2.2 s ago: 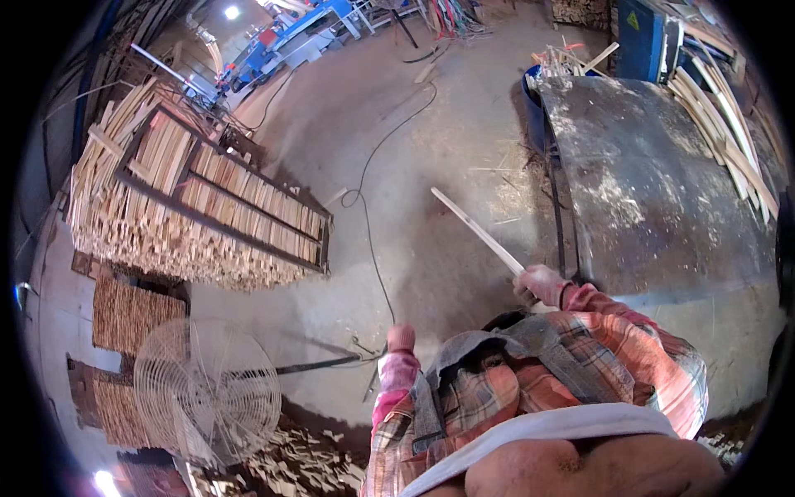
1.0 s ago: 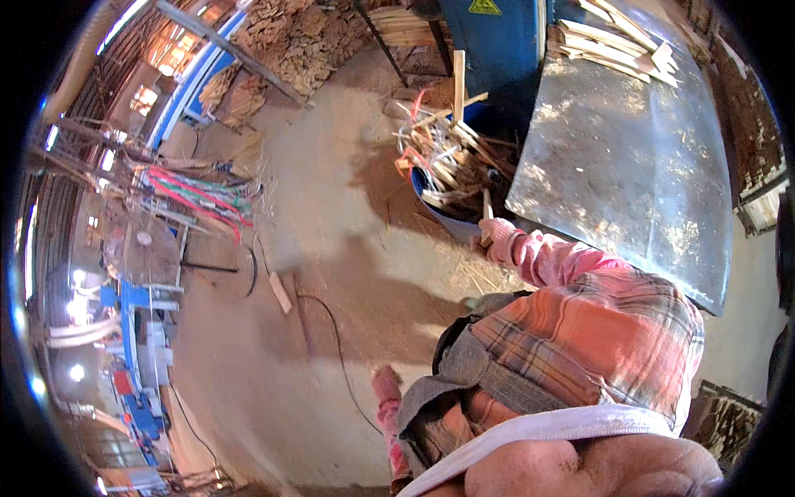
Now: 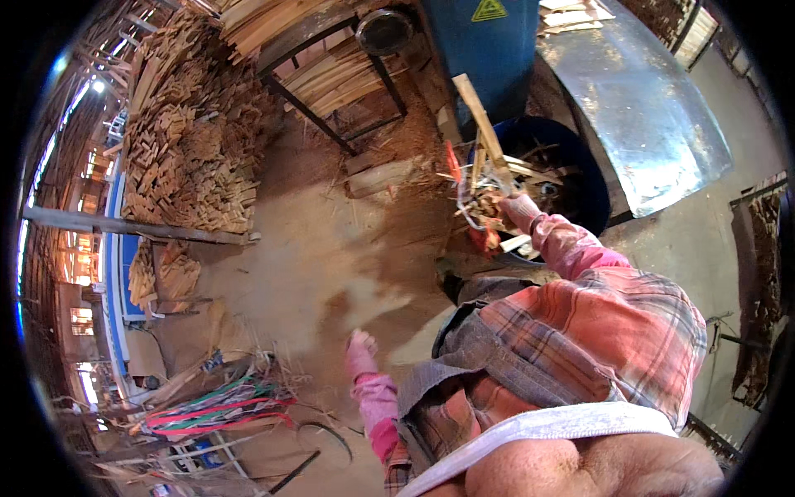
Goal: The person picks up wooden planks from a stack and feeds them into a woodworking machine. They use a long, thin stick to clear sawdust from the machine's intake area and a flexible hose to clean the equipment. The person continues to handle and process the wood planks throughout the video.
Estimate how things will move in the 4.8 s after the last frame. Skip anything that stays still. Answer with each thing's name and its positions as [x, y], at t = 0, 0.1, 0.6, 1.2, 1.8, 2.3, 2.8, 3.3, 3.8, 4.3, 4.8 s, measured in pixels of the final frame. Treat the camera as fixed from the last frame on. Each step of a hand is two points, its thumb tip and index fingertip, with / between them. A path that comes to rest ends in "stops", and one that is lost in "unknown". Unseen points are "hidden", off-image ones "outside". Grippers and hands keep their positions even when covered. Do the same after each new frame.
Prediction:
wooden plank: hidden hidden hidden [241, 15] [251, 9] [279, 41] [305, 31] [302, 20] [308, 19] [308, 19] hidden
wooden plank: hidden hidden hidden hidden [271, 16] [271, 16] [271, 16] [260, 16] [264, 31] [295, 37] [281, 21]
left hand: [352, 347]/[360, 353] [341, 330]/[349, 335] [320, 333]/[322, 340] [243, 129]/[245, 130] [203, 124]/[208, 126] [221, 113]/[229, 121] [283, 73]/[279, 66] [295, 58]/[294, 48] [210, 92]/[212, 94] [258, 79]/[258, 74] [284, 54]/[284, 46]
right hand: [479, 209]/[481, 214] [446, 199]/[448, 205] [346, 138]/[350, 131] [285, 44]/[285, 30] [267, 18]/[260, 14] [290, 56]/[290, 49] [351, 18]/[353, 15] [282, 2]/outside [278, 18]/[277, 17] [325, 37]/[331, 35] [277, 15]/[269, 4]

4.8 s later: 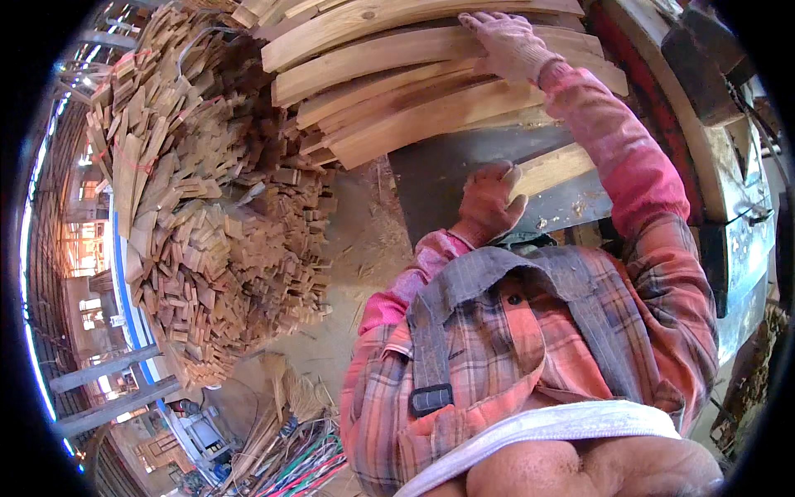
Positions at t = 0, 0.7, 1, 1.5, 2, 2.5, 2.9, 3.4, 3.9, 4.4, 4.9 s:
wooden plank: [565, 164] [636, 143] [636, 143] [636, 143] hidden hidden hidden hidden hidden hidden hidden
wooden plank: [416, 47] [483, 162] [507, 167] [550, 158] [621, 145] [621, 145] [621, 145] [621, 145] [621, 145] hidden hidden
wooden plank: hidden hidden hidden hidden [426, 140] [419, 147] [467, 149] [485, 131] [527, 131] [566, 128] [667, 152]
wooden plank: [447, 114] [447, 114] [447, 114] [447, 114] [447, 114] [446, 109] [460, 104] [441, 101] [422, 94] [438, 124] [464, 137]
left hand: [513, 197]/[511, 171] [343, 211]/[340, 203] [393, 196]/[391, 186] [483, 191]/[477, 168] [363, 179]/[351, 169] [326, 179]/[324, 175] [377, 206]/[359, 196] [410, 178]/[379, 144] [397, 211]/[374, 181] [495, 189]/[481, 173] [345, 190]/[333, 183]
right hand: [484, 58]/[464, 16] [508, 150]/[507, 133] [548, 143]/[548, 135] [575, 127]/[573, 115] [497, 88]/[476, 60] [489, 117]/[473, 87] [482, 113]/[471, 95] [469, 107]/[465, 99] [430, 109]/[427, 100] [421, 141]/[420, 132] [452, 141]/[454, 130]

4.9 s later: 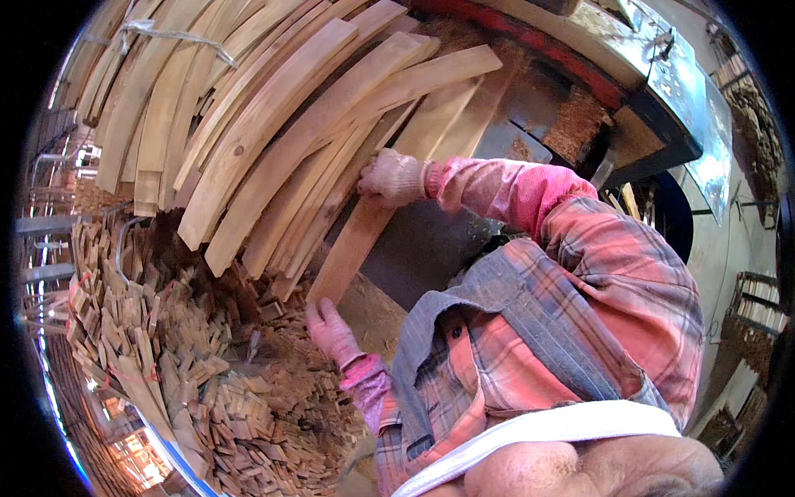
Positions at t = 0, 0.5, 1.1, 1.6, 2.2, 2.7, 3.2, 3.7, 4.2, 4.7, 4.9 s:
wooden plank: [385, 189] [409, 164] [388, 198] [439, 151] [465, 118] [532, 127] [532, 127] [532, 127] [532, 127] hidden hidden
left hand: [321, 302]/[308, 301] [327, 297]/[321, 296] [331, 334]/[328, 333] [405, 250]/[404, 260] [431, 204]/[427, 216] [392, 111]/[382, 96] outside unknown
right hand: [377, 201]/[372, 191] [381, 173]/[383, 174] [360, 195]/[367, 196] [440, 123]/[442, 120] [491, 150]/[486, 142] [668, 181]/[669, 174] [704, 187]/[707, 179] unknown

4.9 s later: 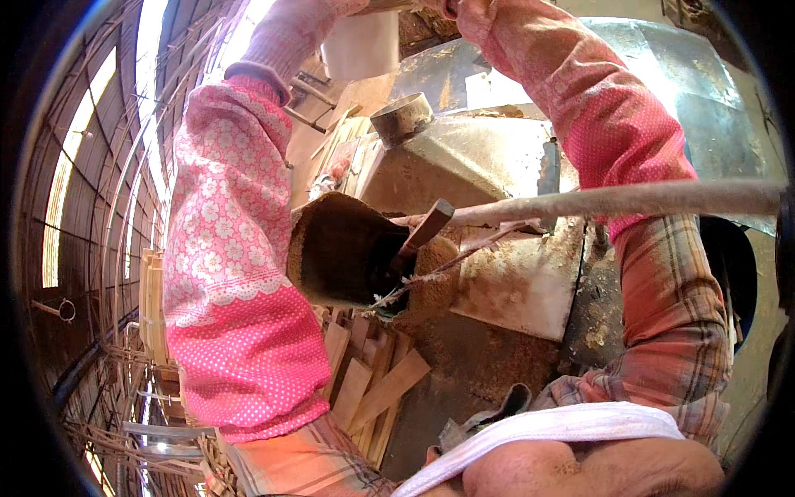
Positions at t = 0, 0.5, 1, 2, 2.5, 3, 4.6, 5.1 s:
flexible corrugated dust hose: [360, 31] [389, 11] [662, 16] hidden [712, 436] [659, 449] hidden hidden
right hand: outside outside [696, 29]/[642, 3] [781, 266]/[757, 201] [746, 392]/[720, 361] [682, 404]/[715, 368] [464, 97]/[459, 85] [572, 134]/[567, 121]

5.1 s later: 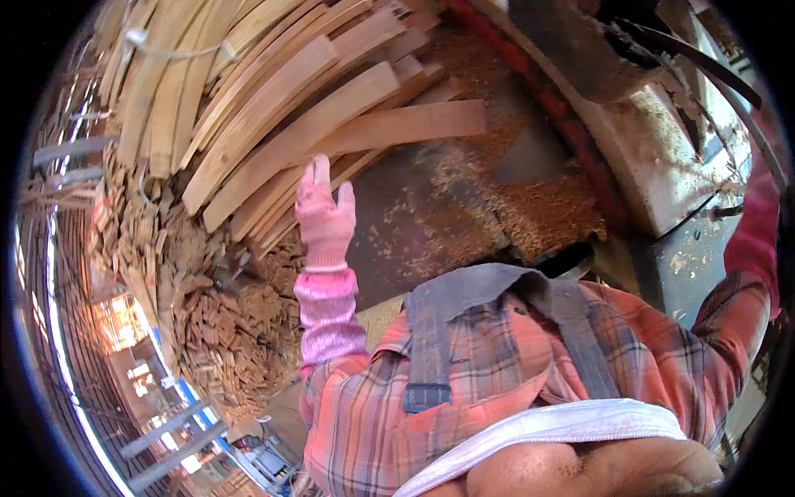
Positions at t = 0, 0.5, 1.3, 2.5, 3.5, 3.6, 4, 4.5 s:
wooden plank: [298, 137] [328, 109] [385, 213] [445, 192] [393, 256] stops
wooden plank: [366, 130] [366, 130] [366, 130] [341, 131] [219, 207] [215, 204] [386, 207] [435, 191]
left hand: [341, 186]/[319, 155] [263, 181]/[248, 150] [343, 264]/[321, 230] [406, 228]/[398, 206] [223, 210]/[219, 208] [223, 210]/[218, 206] [266, 259]/[262, 242] [396, 238]/[381, 210]

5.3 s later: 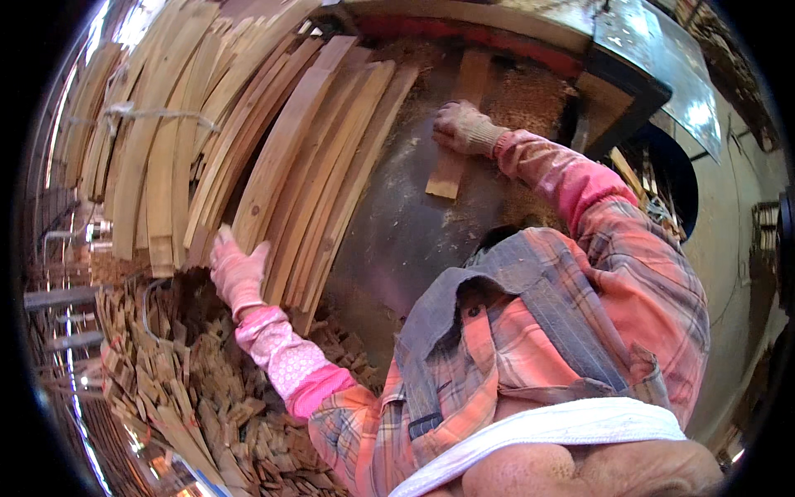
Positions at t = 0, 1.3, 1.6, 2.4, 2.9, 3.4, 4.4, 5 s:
wooden plank: [458, 124] [497, 71] [497, 71] hidden hidden hidden hidden hidden
wooden plank: [271, 162] [447, 131] [459, 117] [460, 83] [460, 83] hidden hidden hidden
wooden plank: [325, 65] [284, 148] [291, 153] [419, 157] [446, 145] [448, 167] [448, 167] hidden
wooden plank: hidden [316, 148] [316, 148] [316, 148] [282, 182] [394, 180] [426, 166] [446, 128]
left hand: [263, 248]/[222, 228] [275, 229]/[234, 208] [278, 239]/[239, 220] [393, 230]/[356, 209] [294, 241]/[257, 228] [400, 240]/[366, 225] [266, 229]/[240, 233] [235, 203]/[209, 186]
right hand: [437, 139]/[442, 132] [429, 127]/[436, 120] [444, 106]/[449, 99] [396, 185]/[403, 174] [437, 111]/[440, 107] [425, 141]/[418, 132] [412, 155]/[419, 146] [434, 112]/[438, 106]

